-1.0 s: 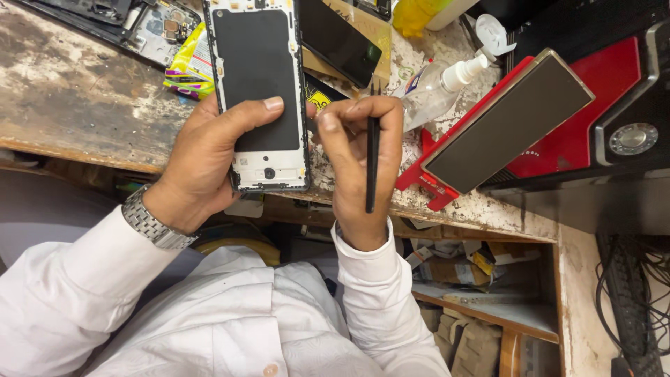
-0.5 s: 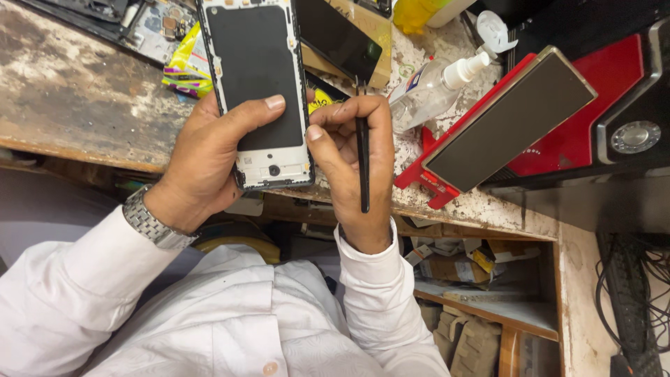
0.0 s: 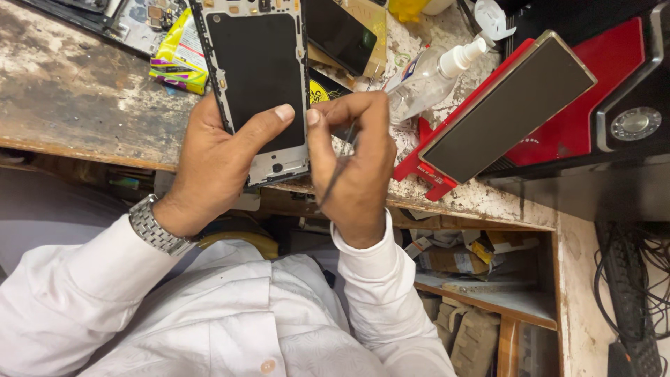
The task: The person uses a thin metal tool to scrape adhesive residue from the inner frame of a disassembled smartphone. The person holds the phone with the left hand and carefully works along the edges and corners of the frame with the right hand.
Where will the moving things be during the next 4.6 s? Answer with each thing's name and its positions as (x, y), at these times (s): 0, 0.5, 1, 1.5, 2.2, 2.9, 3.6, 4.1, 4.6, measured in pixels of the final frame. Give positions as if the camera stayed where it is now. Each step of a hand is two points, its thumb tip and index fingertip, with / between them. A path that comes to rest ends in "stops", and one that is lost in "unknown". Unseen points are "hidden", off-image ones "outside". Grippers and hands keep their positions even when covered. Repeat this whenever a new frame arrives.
disassembled smartphone frame: (256, 75) (254, 74) (248, 80) (262, 82) (255, 89) (245, 89) (236, 97) (223, 103) (234, 233)
black metal tweezers: (343, 157) (343, 166) (363, 165) (352, 149) (351, 152) (367, 166) (353, 175) (351, 144) (314, 154)
left hand: (283, 112)/(288, 91) (282, 107)/(284, 90) (266, 94)/(269, 76) (280, 111)/(284, 89) (272, 102)/(269, 82) (255, 90)/(267, 76) (256, 98)/(259, 82) (230, 128)/(250, 91) (146, 174)/(273, 190)
right hand: (314, 112)/(333, 114) (331, 116)/(344, 132) (320, 133)/(344, 137) (312, 117)/(337, 129) (306, 129)/(338, 129) (331, 141)/(343, 138) (314, 161)/(335, 145) (320, 134)/(333, 124) (272, 148)/(293, 142)

